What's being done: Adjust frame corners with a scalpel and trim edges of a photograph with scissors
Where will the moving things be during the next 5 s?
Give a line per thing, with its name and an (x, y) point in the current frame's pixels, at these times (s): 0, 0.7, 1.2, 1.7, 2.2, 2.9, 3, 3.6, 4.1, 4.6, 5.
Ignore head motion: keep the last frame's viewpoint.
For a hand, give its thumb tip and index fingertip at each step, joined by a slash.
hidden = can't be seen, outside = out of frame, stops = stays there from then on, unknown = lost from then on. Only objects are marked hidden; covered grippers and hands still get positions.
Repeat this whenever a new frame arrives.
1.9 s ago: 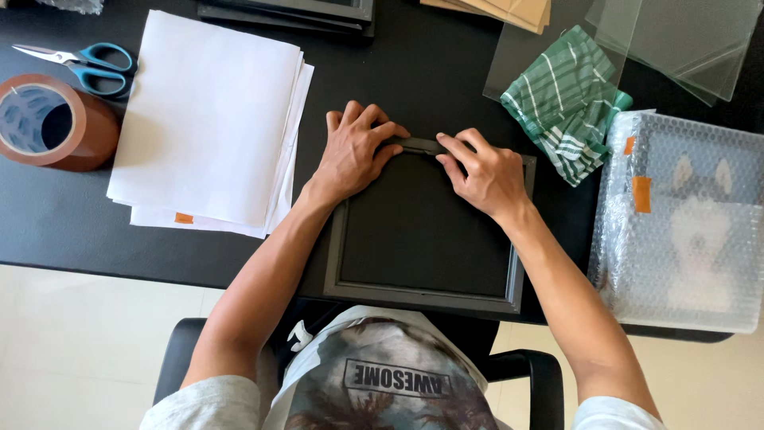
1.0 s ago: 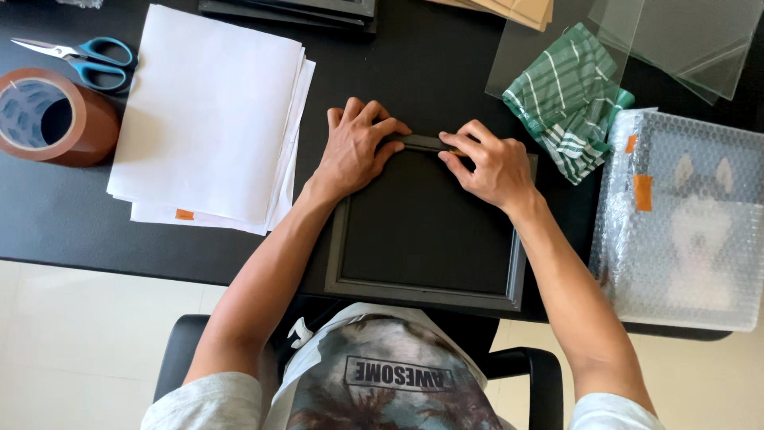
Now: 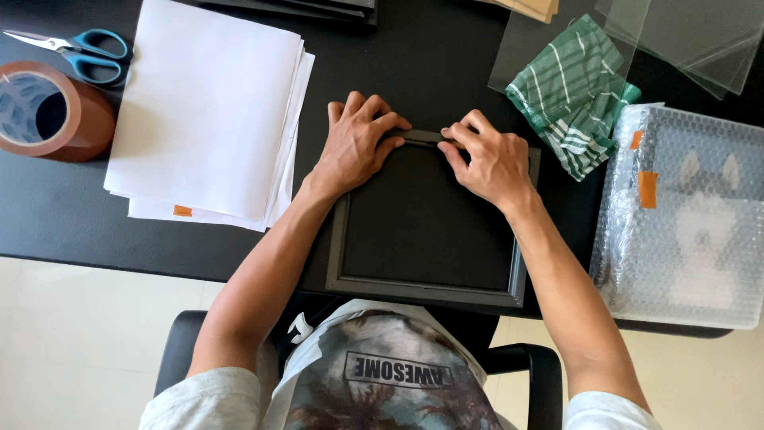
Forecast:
dark gray picture frame: (432, 216) (430, 222) (429, 223) (437, 225) (428, 210) (426, 211) (423, 208) (419, 184) (421, 185) (419, 198) (436, 198)
wooden-handled scalpel: (456, 146) (464, 151) (466, 153) (509, 170) (563, 187) (540, 201) (539, 200) (557, 189) (554, 203) stops
left hand: (405, 142)/(405, 129) (403, 145)/(402, 134) (405, 148)/(404, 133) (436, 152)/(438, 144) (393, 120)/(398, 100) (341, 197)/(318, 198) (336, 194)/(316, 196) (330, 168)/(315, 168) (336, 178)/(317, 170) (335, 170)/(316, 164) (367, 128)/(345, 115)
right hand: (443, 143)/(447, 140) (443, 149)/(444, 143) (443, 148)/(445, 139) (486, 153)/(484, 144) (540, 178)/(549, 180) (519, 195)/(529, 181) (517, 195)/(527, 180) (550, 190)/(558, 181) (507, 197)/(510, 185) (504, 251)/(496, 240) (486, 280)/(482, 270)

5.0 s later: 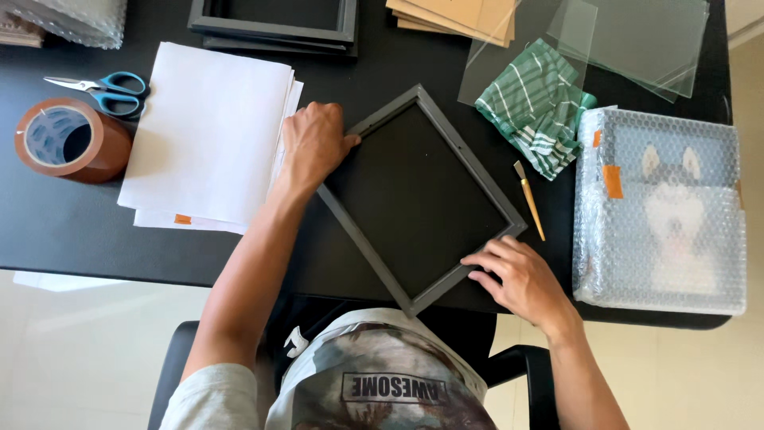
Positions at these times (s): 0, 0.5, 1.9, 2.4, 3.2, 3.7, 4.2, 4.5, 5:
dark gray picture frame: (417, 198) (393, 190) (383, 197) stops
husky photograph print: (208, 131) (208, 131) (208, 131) (208, 131) (208, 131) (208, 131) (208, 135) (201, 143) (200, 145)
left hand: (352, 143)/(332, 133) (386, 111)/(367, 99) (236, 181)/(221, 172) (239, 179)/(220, 173) (266, 196)/(250, 184) (269, 197)/(247, 189) (248, 190)/(244, 196) (255, 194)/(249, 189) (251, 204)/(250, 198)
right hand: (470, 274)/(465, 265) (394, 283)/(394, 270) (282, 75)/(287, 69) (271, 104)/(272, 84) (268, 183)/(247, 158) (261, 181)/(252, 162) (265, 171)/(261, 170) (252, 185)/(257, 184) (259, 190)/(260, 186)

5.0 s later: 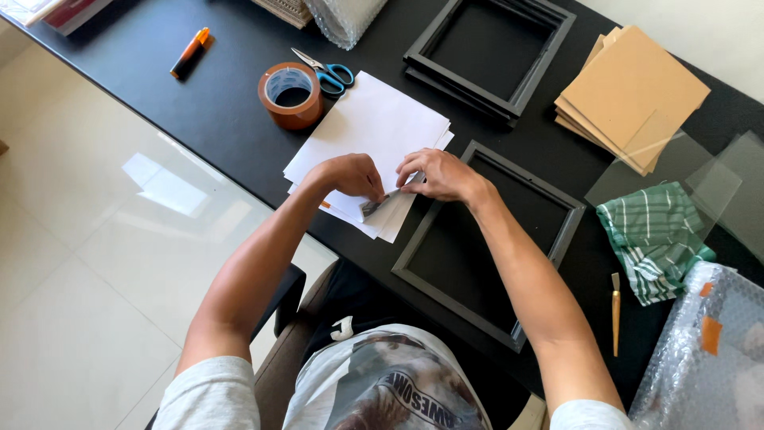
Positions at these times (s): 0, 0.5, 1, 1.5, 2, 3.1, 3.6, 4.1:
husky photograph print: (368, 140) (367, 139) (382, 124) (523, 89) (579, 152) (571, 167) (573, 174) (579, 175)
left hand: (383, 199)/(383, 194) (377, 204)/(374, 198) (382, 165)/(379, 150) (476, 87)/(468, 59) (517, 146)/(501, 155) (506, 161)/(488, 173) (510, 165)/(482, 176) (498, 164)/(491, 167)
right hand: (401, 192)/(403, 189) (397, 189)/(401, 186) (401, 156)/(398, 156) (619, 88)/(618, 90) (675, 159)/(671, 165) (694, 160)/(682, 205) (699, 168)/(668, 192) (658, 191)/(641, 207)

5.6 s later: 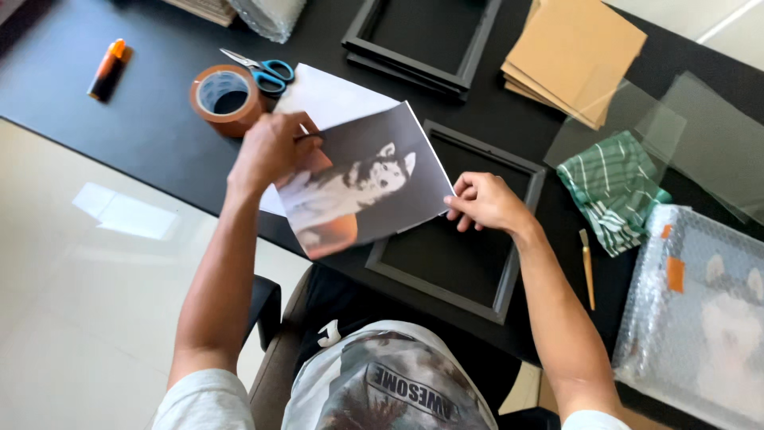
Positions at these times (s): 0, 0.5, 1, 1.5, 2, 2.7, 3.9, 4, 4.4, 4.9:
husky photograph print: (362, 179) (354, 199) (342, 185) (382, 175) (449, 166) (469, 156) (481, 175) stops
blue-handled scissors: (260, 69) (260, 69) (271, 75) (513, 91) (566, 205) (545, 252) (536, 267) (535, 267) stops
left hand: (311, 142)/(314, 134) (321, 168)/(317, 143) (385, 242)/(372, 227) (416, 203)/(426, 197) (478, 262)/(468, 256) (521, 193)/(512, 193) (537, 221)/(522, 213) (535, 222)/(519, 213) stops
right hand: (446, 203)/(452, 203) (282, 84)/(284, 79) (284, 91)/(293, 85) (483, 112)/(494, 101) (520, 200)/(535, 206) (538, 258)/(509, 271) (525, 274)/(496, 287) (526, 273)/(497, 287) (523, 273)/(495, 290) (517, 275)/(497, 298)

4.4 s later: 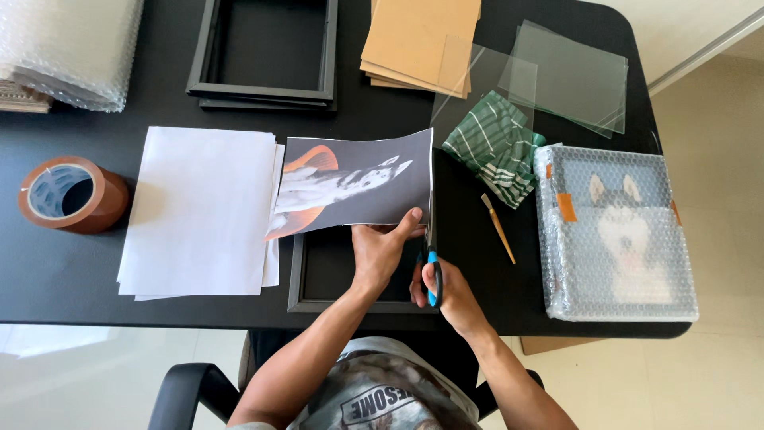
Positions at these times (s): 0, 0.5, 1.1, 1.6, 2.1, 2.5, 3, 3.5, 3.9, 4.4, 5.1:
husky photograph print: (353, 183) (351, 184) (354, 180) (352, 189) (353, 194) (350, 199) (348, 201) (351, 199) (353, 202) (354, 204) (358, 210)
left hand: (417, 212)/(405, 202) (417, 213)/(406, 204) (413, 201)/(400, 202) (411, 205)/(398, 203) (412, 211)/(402, 210) (412, 216)/(401, 215) (410, 217)/(400, 219) (412, 222)/(404, 227) (417, 228)/(398, 226) (421, 232)/(396, 225) (427, 241)/(397, 230)

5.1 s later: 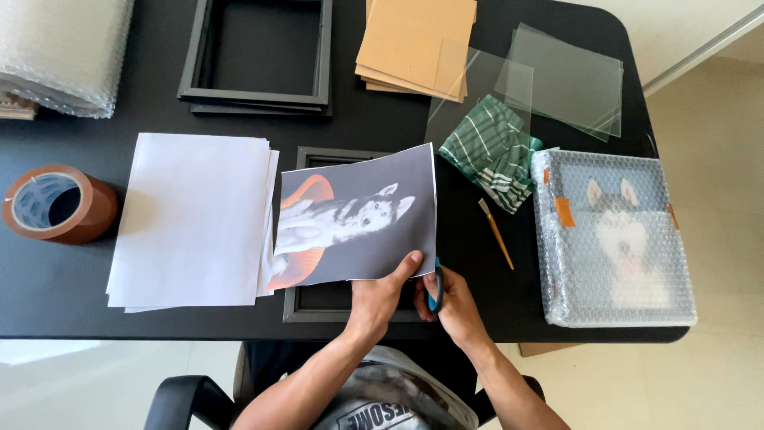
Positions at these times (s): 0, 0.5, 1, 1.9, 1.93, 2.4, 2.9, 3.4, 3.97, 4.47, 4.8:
husky photograph print: (356, 220) (356, 223) (351, 222) (351, 221) (351, 222) (350, 230) (349, 233) (352, 240) (351, 246) (350, 254) (350, 259)
left hand: (427, 251)/(396, 239) (426, 257)/(396, 243) (429, 326)/(421, 359) (408, 151)/(391, 160) (409, 150)/(390, 160) (419, 156)/(397, 167) (419, 162)/(399, 172) (419, 169)/(400, 182) (421, 180)/(397, 190) (422, 188)/(398, 197) (422, 192)/(401, 202)
right hand: (425, 266)/(415, 291) (424, 268)/(415, 288) (427, 269)/(420, 294) (432, 271)/(430, 289) (432, 271)/(431, 289) (432, 273)/(433, 293) stops

